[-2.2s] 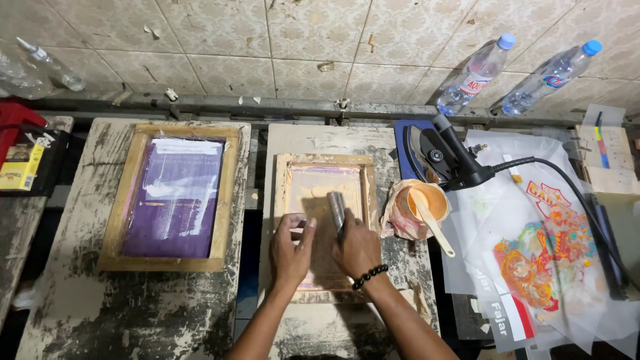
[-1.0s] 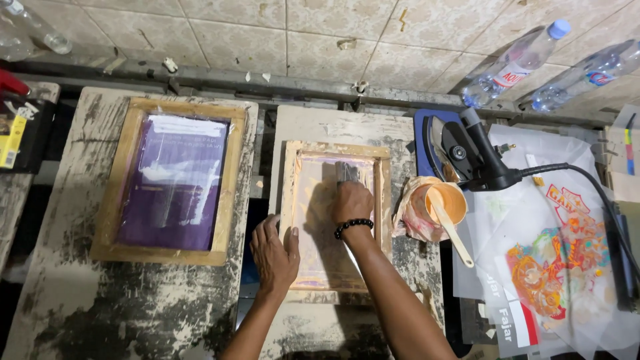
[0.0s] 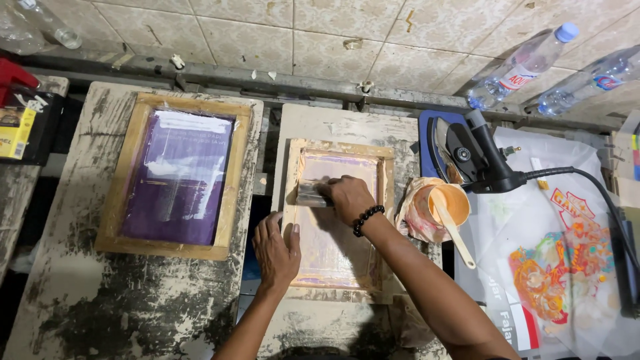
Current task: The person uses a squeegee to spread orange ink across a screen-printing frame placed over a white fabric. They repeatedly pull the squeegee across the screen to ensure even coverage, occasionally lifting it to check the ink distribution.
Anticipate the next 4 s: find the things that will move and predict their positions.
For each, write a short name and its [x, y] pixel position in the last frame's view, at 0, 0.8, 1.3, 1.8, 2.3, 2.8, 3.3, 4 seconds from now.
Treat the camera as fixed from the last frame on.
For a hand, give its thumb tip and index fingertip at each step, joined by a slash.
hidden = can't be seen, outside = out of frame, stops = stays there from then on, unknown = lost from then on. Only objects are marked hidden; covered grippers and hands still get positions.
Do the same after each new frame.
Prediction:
small metal-handled squeegee: [318, 193] [333, 199] [333, 190] [327, 225] [330, 226] [324, 213] [327, 198] [325, 204]
right hand: [334, 203]/[330, 201] [340, 200]/[334, 193] [345, 190]/[337, 188] [342, 222]/[337, 226] [343, 223]/[338, 224] [341, 214]/[338, 214] [336, 203]/[331, 198] [342, 205]/[337, 205]

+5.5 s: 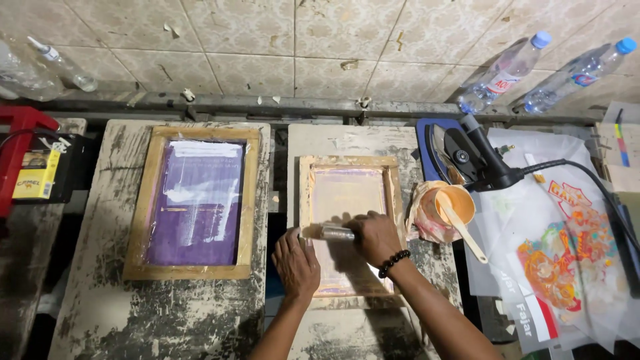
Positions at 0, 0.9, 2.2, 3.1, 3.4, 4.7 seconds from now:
small metal-handled squeegee: [342, 233] [337, 201] [340, 225] [342, 189] [340, 227] [343, 242]
right hand: [350, 225]/[345, 230] [351, 203]/[353, 198] [347, 224]/[346, 220] [355, 194]/[351, 193] [349, 223]/[346, 219] [354, 236]/[346, 237]

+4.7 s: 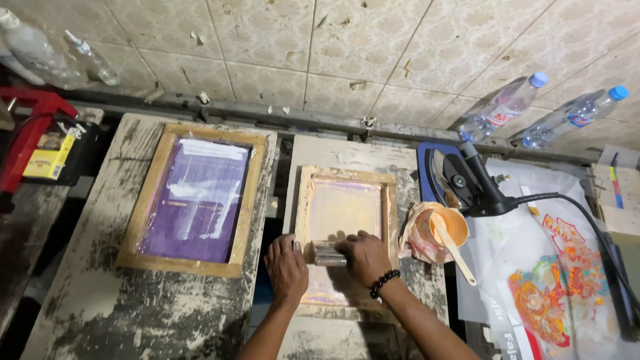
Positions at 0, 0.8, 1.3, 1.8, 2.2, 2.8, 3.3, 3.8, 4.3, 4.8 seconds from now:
small metal-handled squeegee: [334, 254] [336, 201] [336, 258] [333, 259] [335, 195] [336, 214] [335, 198] [338, 248] stops
right hand: [346, 249]/[338, 249] [351, 196]/[341, 194] [344, 253]/[342, 255] [343, 259]/[341, 263] [348, 202]/[349, 196] [344, 215]/[340, 215] [351, 202]/[344, 198] [354, 248]/[350, 250] [348, 248]/[344, 251] [350, 249]/[345, 249]

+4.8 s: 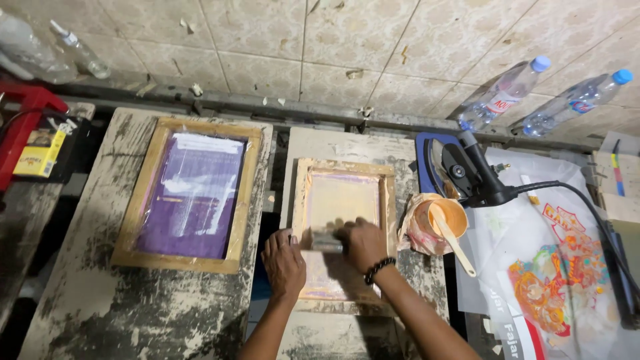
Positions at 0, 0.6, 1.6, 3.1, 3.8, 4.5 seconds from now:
small metal-handled squeegee: [331, 240] [329, 247] [332, 206] [331, 250] [331, 240] [340, 220]
right hand: [347, 242]/[343, 243] [340, 249]/[334, 246] [343, 208]/[339, 208] [341, 253]/[338, 253] [339, 235]/[337, 235] [354, 226]/[348, 221]

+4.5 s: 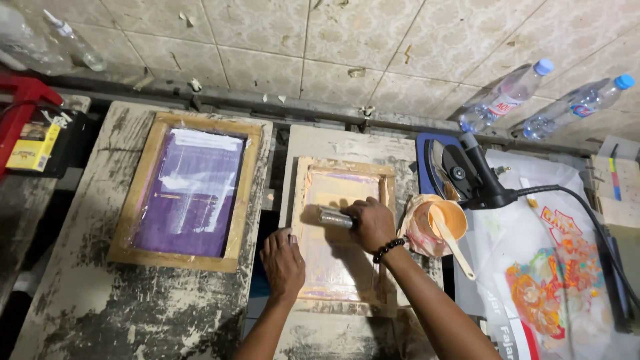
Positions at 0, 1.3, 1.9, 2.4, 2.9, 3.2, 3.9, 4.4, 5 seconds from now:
small metal-handled squeegee: [340, 218] [335, 203] [335, 189] [336, 232] [335, 228] [330, 193] [329, 235] [327, 190] [332, 204]
right hand: [354, 224]/[348, 219] [346, 210]/[340, 195] [348, 186]/[339, 181] [342, 227]/[338, 226] [349, 224]/[336, 218] [341, 195]/[333, 188] [340, 247]/[335, 225] [340, 190]/[331, 184] [343, 206]/[339, 204]

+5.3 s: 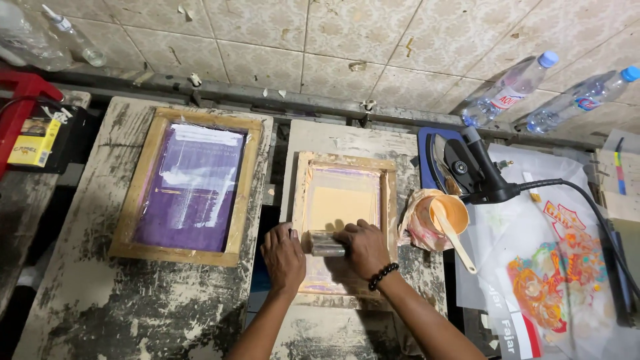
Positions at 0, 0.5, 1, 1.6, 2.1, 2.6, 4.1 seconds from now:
small metal-handled squeegee: [331, 243] [331, 224] [328, 208] [330, 180] [334, 242] [331, 248] [332, 231]
right hand: [343, 243]/[340, 245] [336, 224]/[336, 218] [342, 220]/[334, 198] [342, 179]/[331, 170] [348, 242]/[348, 244] [343, 248]/[339, 248] [349, 241]/[345, 237]

